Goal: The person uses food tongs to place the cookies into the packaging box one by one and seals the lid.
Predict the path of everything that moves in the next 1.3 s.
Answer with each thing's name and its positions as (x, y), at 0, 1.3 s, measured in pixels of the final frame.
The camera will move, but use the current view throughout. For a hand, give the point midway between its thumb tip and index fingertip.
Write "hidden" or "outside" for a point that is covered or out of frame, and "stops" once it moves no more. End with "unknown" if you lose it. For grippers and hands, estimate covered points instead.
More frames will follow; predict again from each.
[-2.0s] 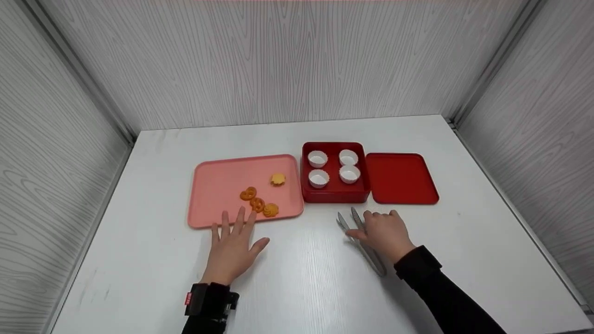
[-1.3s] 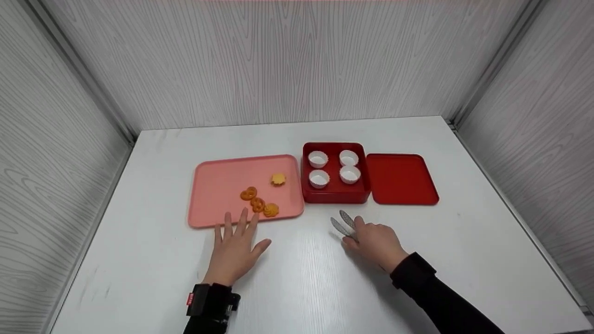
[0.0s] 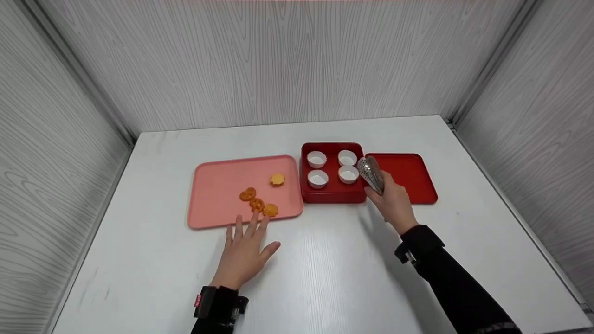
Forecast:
left hand: (270, 226) (299, 179)

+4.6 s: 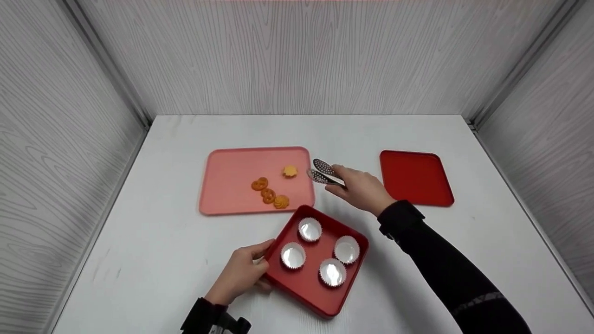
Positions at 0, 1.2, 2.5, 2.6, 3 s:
metal food tongs: (329, 177) (293, 196) stops
right hand: (325, 178) (296, 197) stops

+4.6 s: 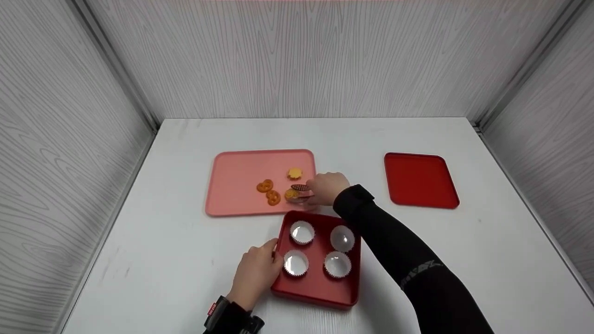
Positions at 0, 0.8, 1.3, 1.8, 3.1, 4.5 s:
metal food tongs: (304, 194) (306, 194) (318, 190) (344, 210) (351, 232) (346, 183)
round golden cookie: (291, 195) (292, 195) (301, 190) (324, 213) (339, 236) (336, 239)
right hand: (307, 195) (308, 195) (315, 191) (344, 209) (358, 228) (347, 183)

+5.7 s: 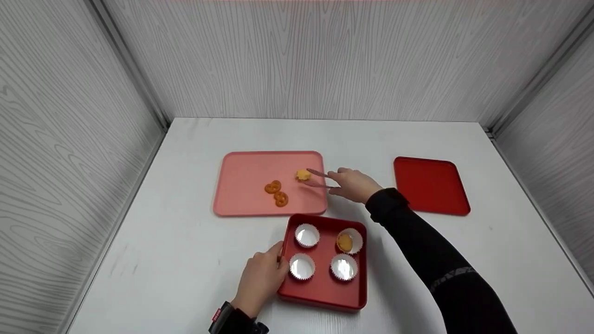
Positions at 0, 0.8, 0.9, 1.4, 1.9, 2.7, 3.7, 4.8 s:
metal food tongs: (323, 181) (319, 175) (319, 175) (330, 176) (336, 178) (331, 204) (322, 228) (323, 226)
flower-shaped yellow cookie: (303, 174) (307, 172) (307, 171) (315, 172) (319, 172) (310, 201) (303, 228) (305, 228)
right hand: (324, 181) (324, 176) (326, 177) (335, 180) (342, 181) (341, 205) (335, 222) (337, 220)

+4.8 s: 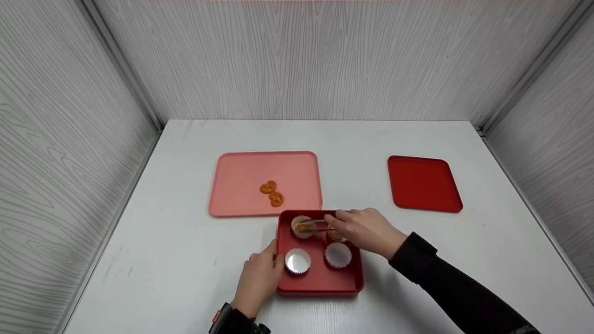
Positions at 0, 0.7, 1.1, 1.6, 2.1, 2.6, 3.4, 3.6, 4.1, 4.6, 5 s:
metal food tongs: (318, 225) (321, 228) (321, 226) (323, 225) (330, 216) (332, 200) (307, 192) (304, 192) (296, 195) (294, 196) (303, 196)
right hand: (331, 219) (334, 223) (333, 221) (334, 220) (340, 215) (337, 200) (309, 192) (306, 191) (298, 195) (300, 196) (307, 196)

